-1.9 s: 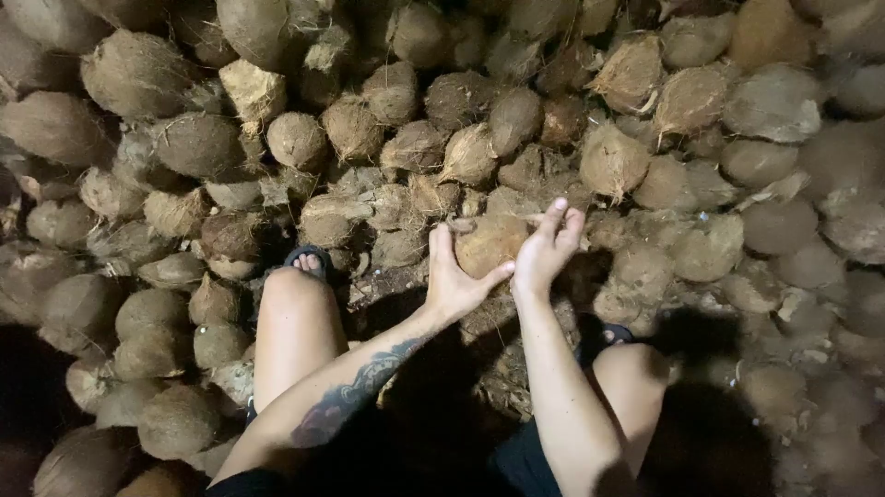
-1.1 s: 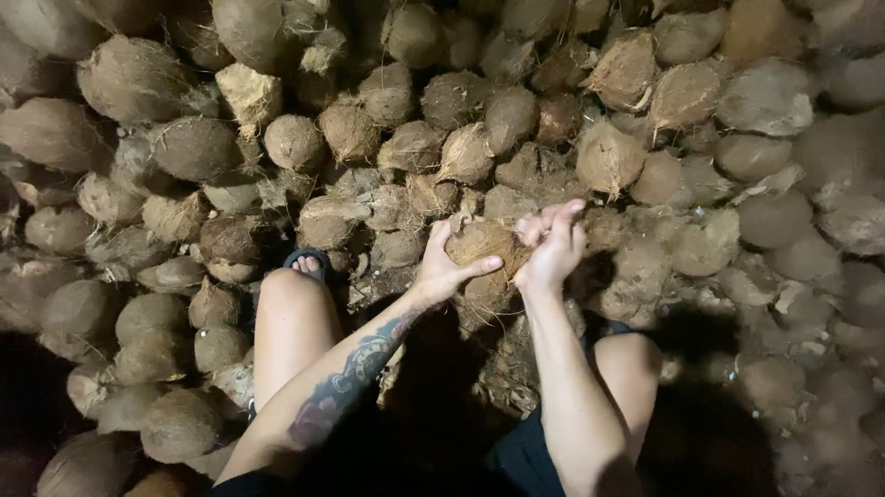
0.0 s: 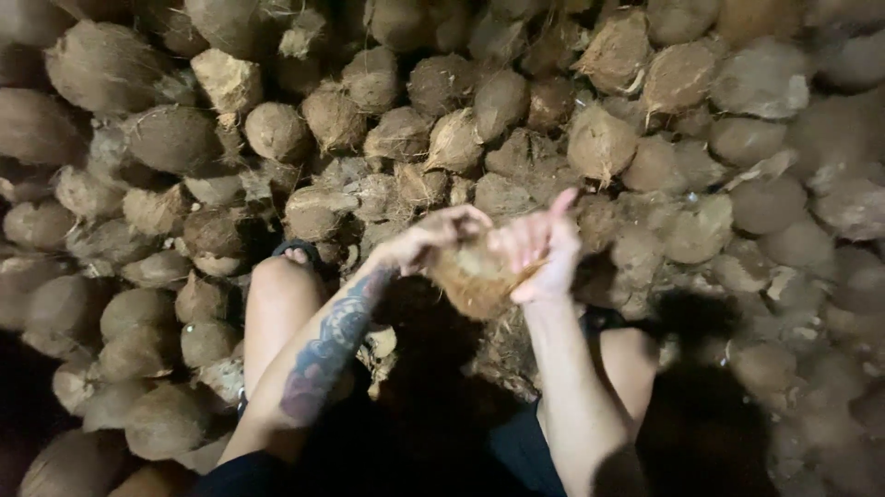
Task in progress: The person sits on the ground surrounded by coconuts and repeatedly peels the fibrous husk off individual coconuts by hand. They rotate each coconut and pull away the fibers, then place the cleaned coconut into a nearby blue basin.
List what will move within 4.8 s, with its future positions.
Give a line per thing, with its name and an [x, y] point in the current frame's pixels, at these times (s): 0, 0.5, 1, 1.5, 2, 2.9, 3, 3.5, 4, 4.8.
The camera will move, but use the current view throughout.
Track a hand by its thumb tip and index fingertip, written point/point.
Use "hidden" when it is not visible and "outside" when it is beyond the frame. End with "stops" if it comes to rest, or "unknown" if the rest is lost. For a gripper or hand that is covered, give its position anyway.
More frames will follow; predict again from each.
brown coconut: [477, 273] [495, 274] [476, 282] [499, 286] [464, 261] [473, 259] [471, 260] [453, 279] [472, 294] [486, 303]
bunch of coconut husk fibers: hidden [570, 259] [565, 233] [620, 248] [535, 245] [540, 217] [546, 216] [437, 252] [556, 194] [631, 220]
left hand: [455, 227]/[495, 218] [482, 290]/[512, 226] [463, 294]/[484, 246] [464, 296]/[477, 248] [459, 231]/[462, 233] [459, 228]/[442, 236] [466, 228]/[448, 233] [452, 218]/[469, 239] [480, 303]/[493, 253] [493, 324]/[506, 259]
right hand: [581, 200]/[544, 254] [673, 219]/[629, 249] [530, 231]/[523, 235] [653, 227]/[619, 248] [515, 243]/[528, 225] [558, 215]/[505, 238] [562, 223]/[515, 246] [445, 273]/[451, 247] [554, 218]/[524, 235] [632, 213]/[607, 219]

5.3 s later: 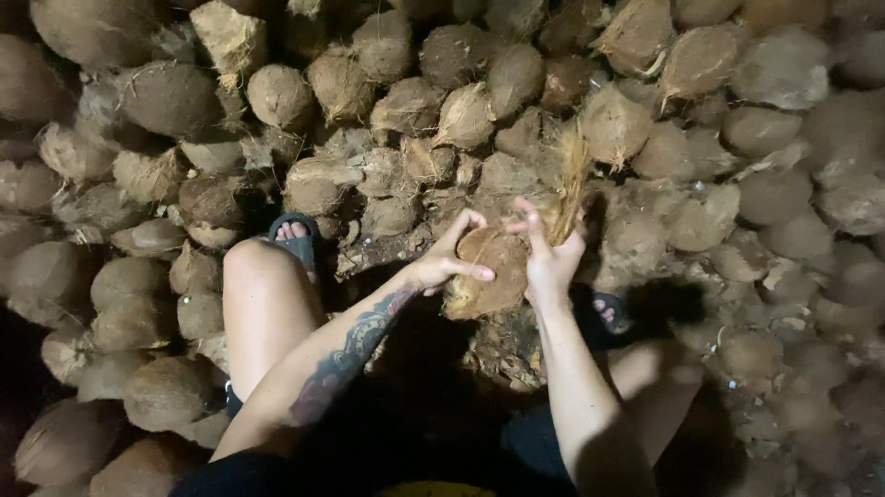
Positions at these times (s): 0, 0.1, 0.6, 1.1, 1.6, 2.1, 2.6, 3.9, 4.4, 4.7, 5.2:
brown coconut: [491, 272] [490, 273] [510, 267] [487, 271] [479, 277] [463, 243] [457, 248] [507, 261] [477, 234] [455, 234] [490, 243]
bunch of coconut husk fibers: [568, 186] [572, 184] [624, 192] [553, 186] [506, 214] [682, 196] [446, 233] [698, 187] [546, 242] [506, 301] [512, 342]
left hand: [492, 274]/[483, 225] [495, 270]/[487, 230] [515, 294]/[522, 226] [487, 294]/[501, 236] [492, 301]/[499, 245] [432, 194]/[471, 205] [442, 186]/[481, 203] [495, 224]/[512, 241] [453, 206]/[472, 206] [438, 220]/[442, 206] [482, 221]/[473, 209]
right hand: [532, 209]/[534, 205] [545, 209]/[540, 219] [634, 211]/[605, 216] [525, 237]/[547, 230] [502, 253]/[506, 240] [601, 202]/[648, 191] [450, 265]/[470, 247] [666, 201]/[689, 212] [530, 269]/[543, 241] [494, 313]/[509, 303] [534, 241]/[533, 248]

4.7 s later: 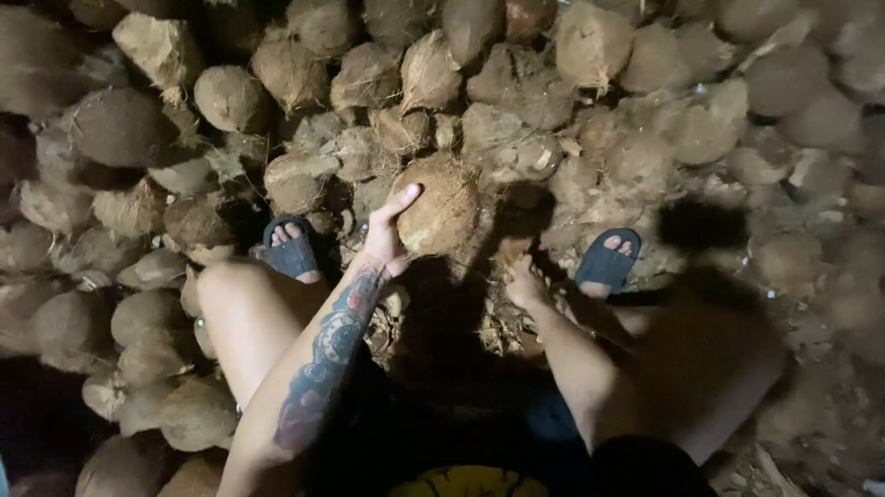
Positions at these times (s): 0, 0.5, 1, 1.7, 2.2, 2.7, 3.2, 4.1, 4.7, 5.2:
brown coconut: [436, 206] [475, 207] [632, 197] [598, 284] [610, 338] [589, 345] [580, 357] hidden hidden hidden
bunch of coconut husk fibers: [514, 260] [506, 301] stops
left hand: [416, 194]/[421, 178] [463, 185]/[454, 174] [575, 163]/[590, 176] [579, 242]/[573, 270] [584, 242]/[579, 261] [573, 241]/[565, 255] [563, 265]/[549, 276] [374, 167]/[375, 174] [282, 226]/[285, 227] [230, 232]/[233, 219]
right hand: [506, 274]/[520, 261] [527, 192]/[530, 200] [565, 214]/[604, 203] [555, 287]/[583, 298] [585, 339]/[604, 350] [555, 354]/[578, 371] [537, 322]/[548, 329] [482, 165]/[487, 156] [573, 164]/[579, 164] [617, 175]/[631, 165]

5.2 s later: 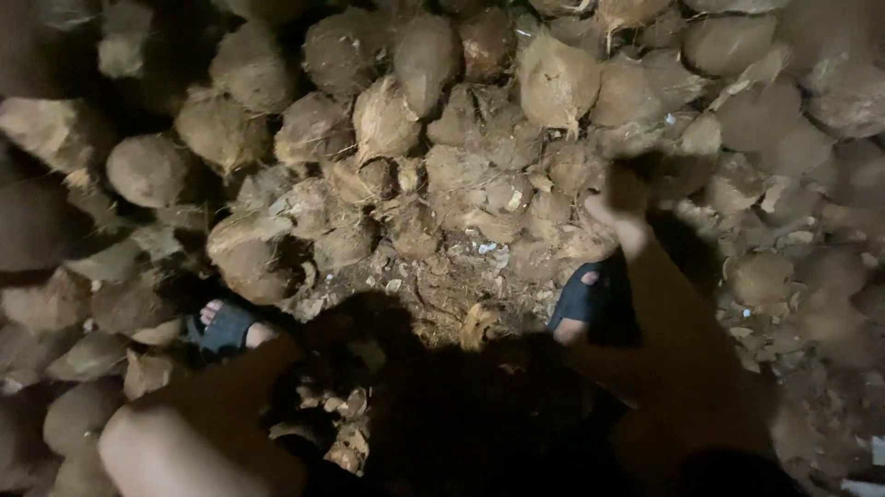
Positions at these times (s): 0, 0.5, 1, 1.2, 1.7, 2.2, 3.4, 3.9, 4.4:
brown coconut: [622, 186] [604, 196] [564, 222] [530, 242] [425, 312] [423, 301] [414, 275] [425, 301] [415, 304]
bunch of coconut husk fibers: hidden hidden hidden hidden hidden hidden hidden [456, 277] [479, 249]
right hand: [586, 196]/[599, 183] [576, 209]/[634, 178] [547, 226]/[577, 190] [516, 258]/[538, 206] [437, 338]/[424, 287] [498, 235]/[469, 291] [439, 310]/[430, 236] [549, 223]/[512, 263] [430, 257]/[433, 256]

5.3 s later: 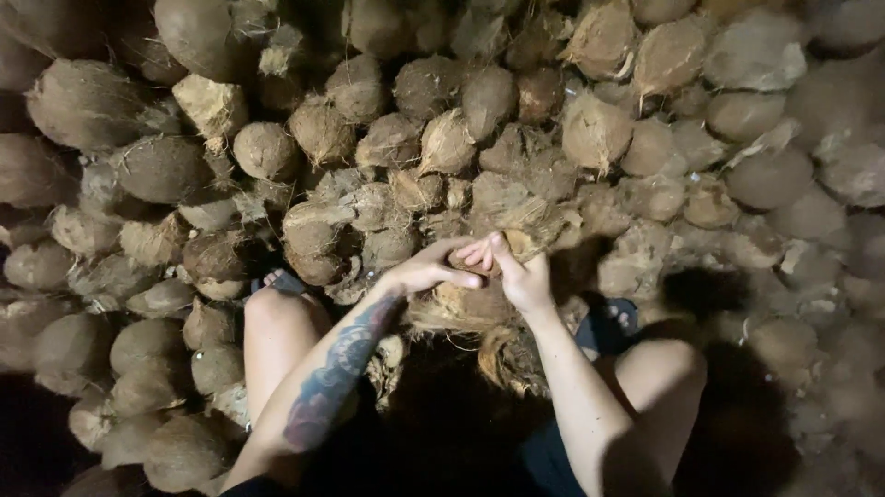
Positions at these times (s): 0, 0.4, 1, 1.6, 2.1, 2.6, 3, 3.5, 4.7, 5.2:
brown coconut: [467, 290] [479, 286] [495, 278] [469, 261] [489, 281] [479, 314] [525, 317] [462, 297] [449, 299] [453, 336]
bunch of coconut husk fibers: [528, 228] [580, 219] [630, 207] [515, 245] [574, 244] [561, 248] [712, 249] [765, 233] [561, 242] [432, 286]
left hand: [469, 287]/[486, 254] [472, 263]/[492, 230] [473, 268]/[486, 228] [443, 223]/[458, 224] [475, 230]/[488, 246] [482, 320]/[513, 273] [516, 322]/[519, 261] [441, 298]/[459, 246] [422, 297]/[446, 283] [415, 344]/[472, 275]
right hand: [494, 229]/[487, 256] [522, 220]/[514, 218] [627, 218]/[594, 227] [517, 263]/[504, 254] [558, 234]/[532, 265] [552, 224]/[529, 258] [699, 225]/[668, 237] [724, 224]/[715, 202] [548, 240]/[578, 230] [510, 267]/[500, 270]

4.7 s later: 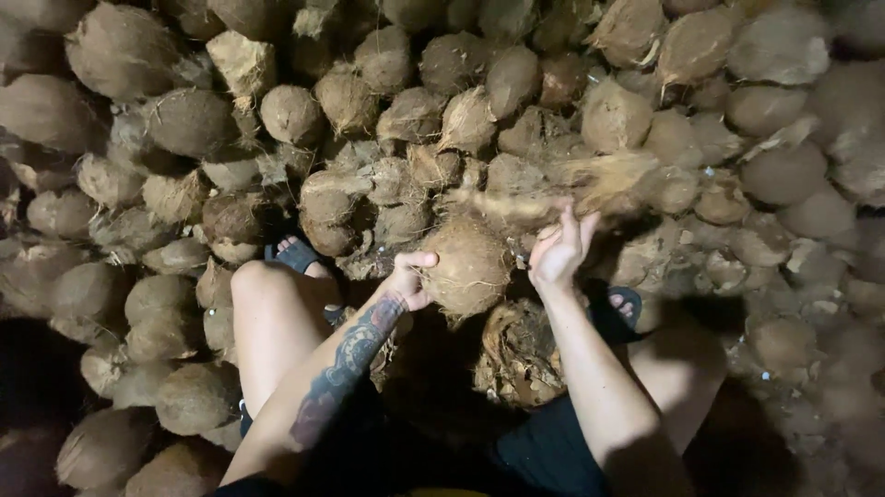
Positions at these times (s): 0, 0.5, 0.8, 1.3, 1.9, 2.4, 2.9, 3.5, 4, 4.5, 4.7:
brown coconut: [463, 265] [470, 289] [477, 272] [476, 204] [183, 286] [90, 414] [273, 247] [514, 243] [501, 247] [469, 258] [465, 258]
bunch of coconut husk fibers: [588, 186] [465, 215] [465, 215] [465, 215] outside outside hidden hidden hidden hidden hidden
left hand: [437, 261]/[460, 250] [434, 293]/[491, 234] [451, 285]/[489, 209] [437, 188]/[443, 154] outside/[202, 491] outside [297, 289]/[226, 189] [517, 280]/[517, 213] [504, 284]/[509, 208] [470, 302]/[473, 221] [467, 300]/[468, 217]
right hand: [564, 215]/[593, 207] [523, 242]/[513, 245] [536, 218]/[531, 217] [500, 191]/[502, 177] [202, 272]/[173, 235] [85, 398]/[77, 365] [301, 285]/[302, 175] [525, 232]/[524, 205] [592, 196]/[604, 205] [536, 228]/[540, 224] [531, 230]/[542, 225]

